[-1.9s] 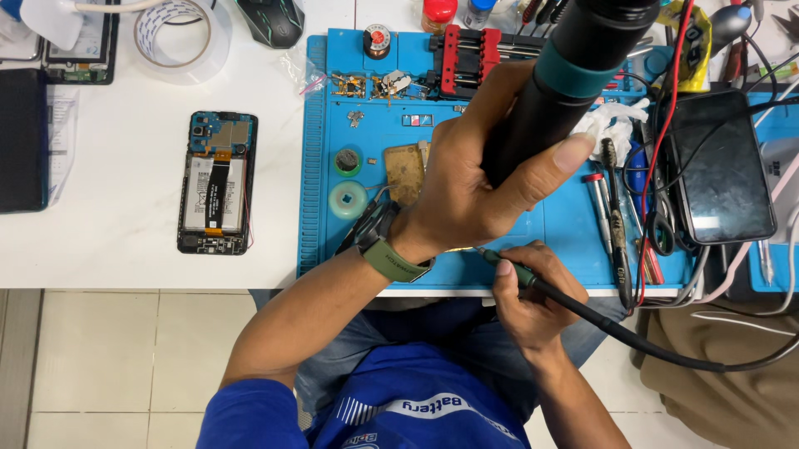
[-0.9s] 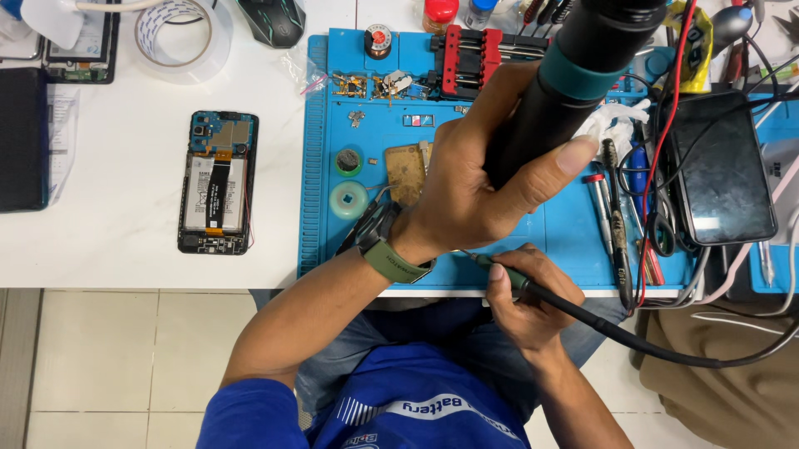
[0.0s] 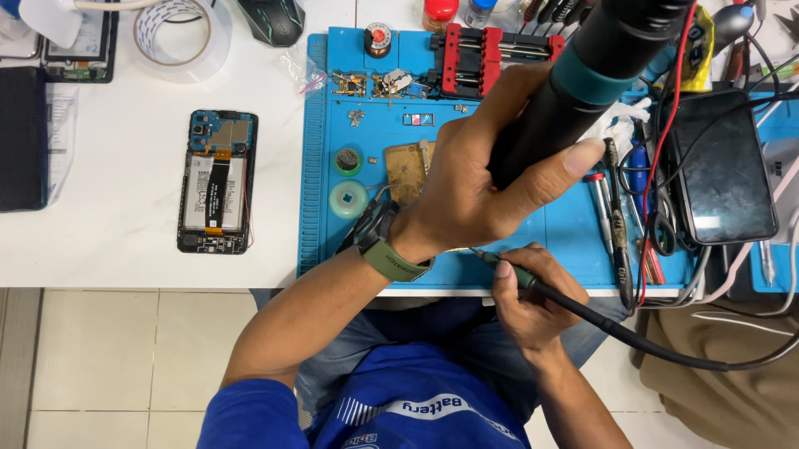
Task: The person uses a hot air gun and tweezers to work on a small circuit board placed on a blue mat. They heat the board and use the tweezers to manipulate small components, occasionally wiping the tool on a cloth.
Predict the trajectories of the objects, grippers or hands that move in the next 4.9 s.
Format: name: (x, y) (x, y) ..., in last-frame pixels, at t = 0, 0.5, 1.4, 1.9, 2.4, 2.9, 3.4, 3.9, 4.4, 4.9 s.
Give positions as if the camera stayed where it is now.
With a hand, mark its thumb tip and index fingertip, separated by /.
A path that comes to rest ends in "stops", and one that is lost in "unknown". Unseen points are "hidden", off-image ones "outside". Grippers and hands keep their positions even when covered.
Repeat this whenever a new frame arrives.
black hot air gun with teal band: (562, 110) (560, 111) (557, 109) (554, 106) (552, 108) (550, 110) (550, 109) (544, 113) stops
left hand: (585, 156)/(571, 93) (583, 158)/(568, 92) (581, 156)/(569, 93) (578, 154)/(565, 92) (579, 153)/(567, 95) (579, 154)/(570, 96) (580, 154)/(572, 96) (585, 146)/(561, 116) (586, 148)/(570, 113) (585, 152)/(567, 109)

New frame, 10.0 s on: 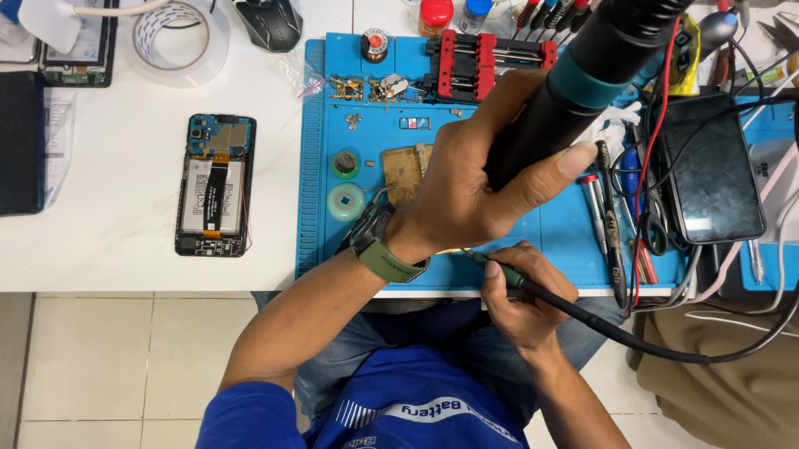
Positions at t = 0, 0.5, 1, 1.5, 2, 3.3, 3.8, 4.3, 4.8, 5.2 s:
black hot air gun with teal band: (553, 116) (550, 112) (545, 106) stops
right hand: (491, 261)/(492, 258) (498, 262)/(498, 260) (497, 259)/(499, 259) (505, 259)/(504, 256) (509, 259)/(508, 257) (504, 258)/(504, 256) (499, 263)/(501, 262) stops

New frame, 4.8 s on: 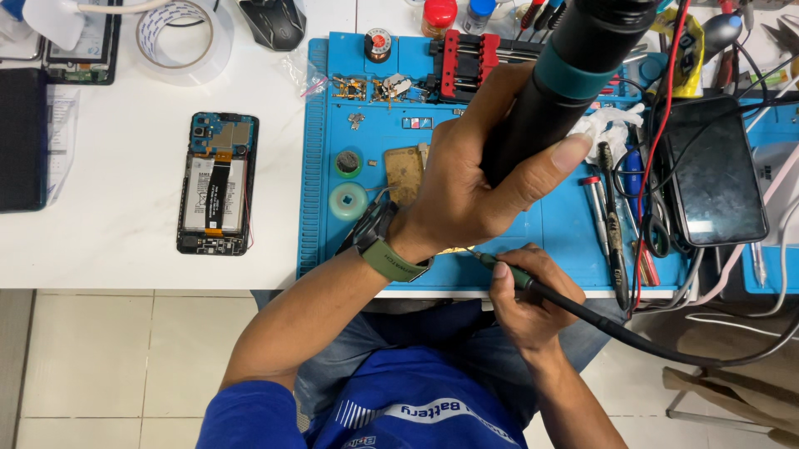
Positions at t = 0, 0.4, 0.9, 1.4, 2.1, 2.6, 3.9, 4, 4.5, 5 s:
black hot air gun with teal band: (548, 104) (548, 104) (555, 109) (555, 109) (566, 123) (560, 113) (552, 110) stops
left hand: (571, 154)/(562, 98) (570, 155)/(566, 100) (578, 155)/(567, 101) (578, 157)/(568, 97) (590, 167)/(582, 104) (581, 158)/(571, 102) (574, 156)/(564, 100) stops

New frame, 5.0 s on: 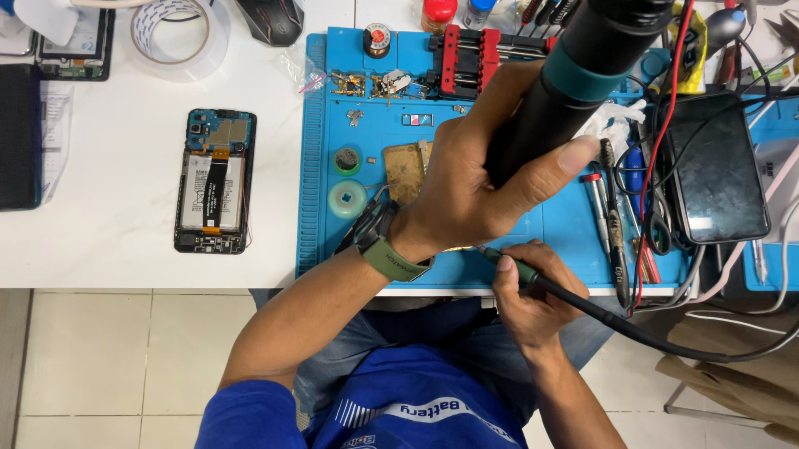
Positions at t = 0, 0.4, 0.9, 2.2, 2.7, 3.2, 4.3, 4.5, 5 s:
black hot air gun with teal band: (554, 106) (554, 106) (505, 81) (554, 110) (553, 110) (551, 109) (547, 106) (521, 93) (401, 101)
left hand: (580, 154)/(568, 95) (578, 154)/(567, 95) (547, 119)/(530, 92) (579, 155)/(567, 95) (579, 156)/(566, 96) (578, 157)/(566, 97) (574, 152)/(560, 96) (561, 133)/(557, 83) outside/(437, 96)

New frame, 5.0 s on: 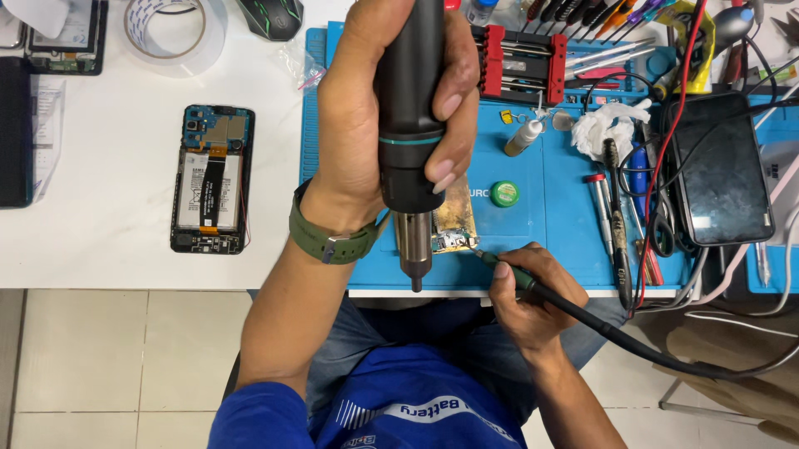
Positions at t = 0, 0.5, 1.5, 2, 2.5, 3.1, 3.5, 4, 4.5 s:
black hot air gun with teal band: (411, 106) (422, 107) (445, 98) (544, 83) (559, 103) stops
left hand: outside/(447, 100) outside/(455, 110) outside/(473, 101) (585, 118)/(553, 97) (591, 144)/(566, 83) (589, 145)/(566, 88) (590, 150)/(567, 88) stops

